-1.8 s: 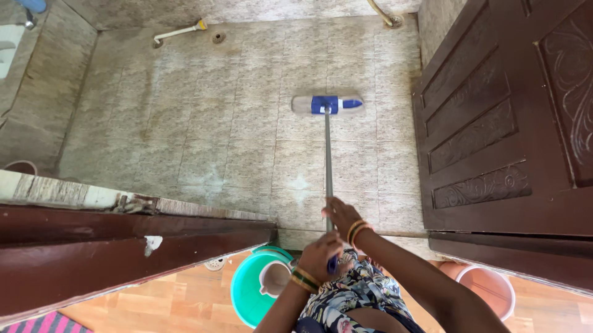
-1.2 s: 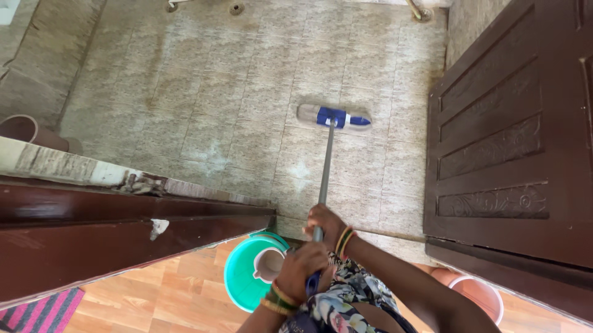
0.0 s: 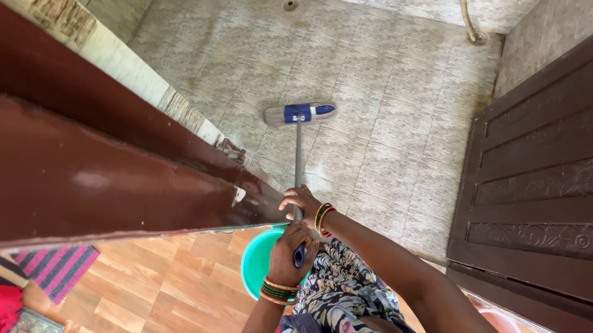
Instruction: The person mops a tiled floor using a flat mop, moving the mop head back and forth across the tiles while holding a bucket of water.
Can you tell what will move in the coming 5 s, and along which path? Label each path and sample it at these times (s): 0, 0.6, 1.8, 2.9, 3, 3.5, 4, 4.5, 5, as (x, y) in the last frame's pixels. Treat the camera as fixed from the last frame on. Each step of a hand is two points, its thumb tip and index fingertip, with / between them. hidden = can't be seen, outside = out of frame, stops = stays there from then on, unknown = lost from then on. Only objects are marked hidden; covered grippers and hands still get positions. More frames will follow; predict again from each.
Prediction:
flat mop with blue head and grey handle: (298, 157) (288, 211) (392, 188) (431, 219) (431, 211) (402, 159) (416, 220) (407, 192) (412, 162)
left hand: (316, 245)/(306, 246) outside (410, 308)/(391, 308) outside outside (410, 252)/(397, 241) outside/(377, 322) (354, 291)/(356, 290) (357, 232)/(361, 231)
right hand: (286, 219)/(282, 209) (277, 255)/(282, 242) (365, 212)/(370, 208) (374, 282)/(392, 283) (378, 264)/(392, 266) (371, 207)/(369, 202) (348, 272)/(351, 258) (334, 235)/(344, 234) (350, 201)/(352, 200)

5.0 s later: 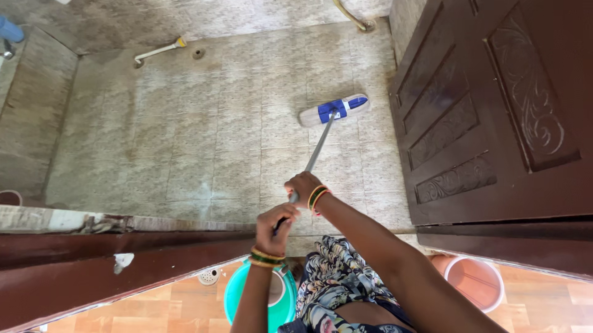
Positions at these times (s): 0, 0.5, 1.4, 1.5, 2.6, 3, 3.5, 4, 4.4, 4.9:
flat mop with blue head and grey handle: (320, 146) (352, 170) (364, 117) (361, 122) (335, 191) (298, 235) (293, 248) (348, 208) (349, 217) (349, 232)
left hand: (287, 222)/(291, 220) (333, 269)/(338, 268) (370, 190)/(366, 192) (365, 194)/(357, 197) (298, 300)/(293, 291) outside outside outside outside/(284, 328) outside
right hand: (292, 200)/(293, 198) (313, 221)/(321, 226) (342, 179)/(345, 172) (334, 180)/(337, 175) (306, 233)/(305, 225) (264, 290)/(260, 275) (261, 289)/(272, 286) (322, 238)/(325, 233) (319, 245)/(321, 239) (315, 264)/(316, 253)

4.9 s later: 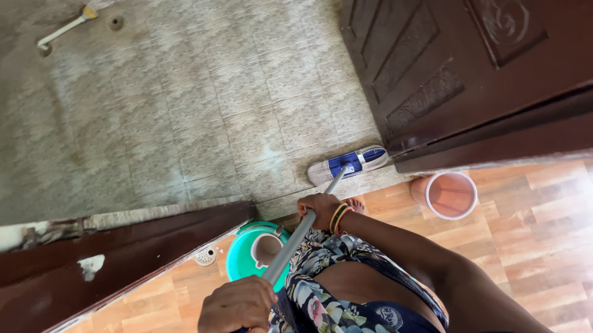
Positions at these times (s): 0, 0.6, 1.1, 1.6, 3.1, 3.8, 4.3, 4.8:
flat mop with blue head and grey handle: (332, 187) (310, 122) (307, 31) (310, 15) (297, 116) (301, 81) (302, 124) (302, 111)
left hand: (274, 328)/(258, 324) (328, 223)/(322, 219) (319, 103)/(319, 100) (336, 73)/(326, 75) (344, 203)/(319, 207) (348, 158)/(335, 156) (363, 211)/(339, 204) (361, 191)/(337, 200)
right hand: (309, 224)/(307, 214) (306, 158)/(300, 152) (339, 147)/(340, 119) (343, 114)/(343, 96) (294, 183)/(306, 174) (319, 137)/(308, 131) (307, 186)/(309, 178) (297, 179)/(307, 175)

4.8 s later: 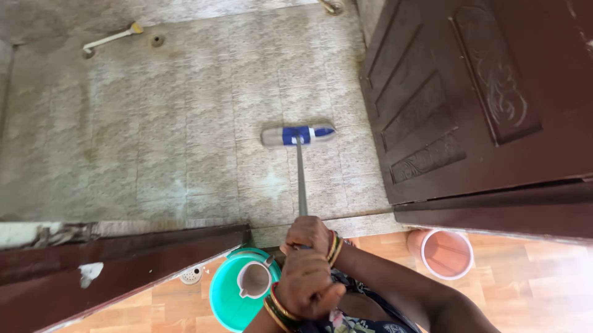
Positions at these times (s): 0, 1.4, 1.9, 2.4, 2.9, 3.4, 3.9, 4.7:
flat mop with blue head and grey handle: (302, 183) (284, 214) (279, 215) (274, 222) (266, 248) (312, 236) (309, 235) (269, 204)
left hand: (343, 285)/(318, 290) outside outside outside outside outside outside outside
right hand: (286, 246)/(296, 244) (257, 259)/(268, 255) (255, 253)/(260, 246) (258, 268)/(259, 258) (240, 293)/(252, 287) (284, 269)/(289, 263) (285, 271)/(290, 265) (260, 238)/(263, 236)

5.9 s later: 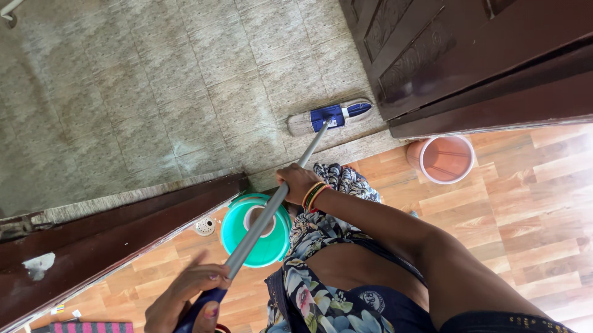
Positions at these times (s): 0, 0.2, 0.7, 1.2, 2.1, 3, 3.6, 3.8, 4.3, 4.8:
flat mop with blue head and grey handle: (308, 154) (306, 158) (281, 181) (275, 178) (281, 122) (234, 139) (255, 118) (269, 86) (274, 4) outside
left hand: (208, 295)/(211, 274) (211, 309)/(206, 291) outside (237, 332)/outside (316, 278)/(325, 268) (208, 274)/(207, 269) (270, 253)/(271, 244) (297, 221)/(309, 203) (304, 88)/(317, 66) (269, 49)/(275, 38)
right hand: (282, 192)/(284, 185) (283, 197)/(285, 190) (255, 231)/(261, 220) (254, 220)/(263, 213) (277, 157)/(279, 154) (236, 197)/(227, 183) (242, 176)/(261, 172) (256, 147)/(271, 141) (263, 73)/(272, 72) (273, 59)/(264, 44)

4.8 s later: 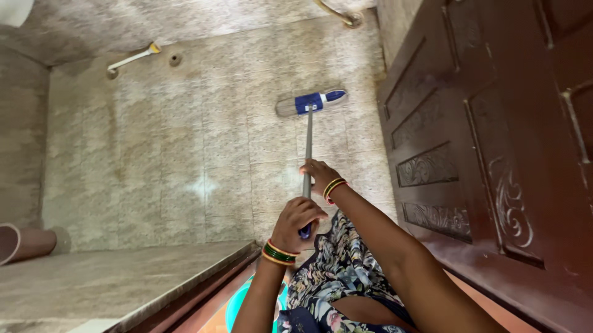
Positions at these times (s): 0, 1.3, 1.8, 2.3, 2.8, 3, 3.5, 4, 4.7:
flat mop with blue head and grey handle: (309, 145) (293, 170) (279, 101) (294, 123) (246, 187) (242, 165) (252, 152) (246, 228) (254, 182)
left hand: (313, 221)/(321, 217) (290, 265)/(293, 260) (280, 143)/(281, 141) (304, 180)/(305, 179) (278, 265)/(275, 256) (273, 230)/(272, 225) (294, 216)/(292, 209) (279, 311)/(274, 319) (301, 239)/(301, 242)
right hand: (309, 187)/(304, 172) (283, 214)/(292, 213) (321, 173)/(312, 146) (300, 170)/(296, 158) (257, 248)/(267, 240) (260, 220)/(266, 215) (292, 197)/(280, 191) (273, 265)/(275, 258) (293, 214)/(283, 202)

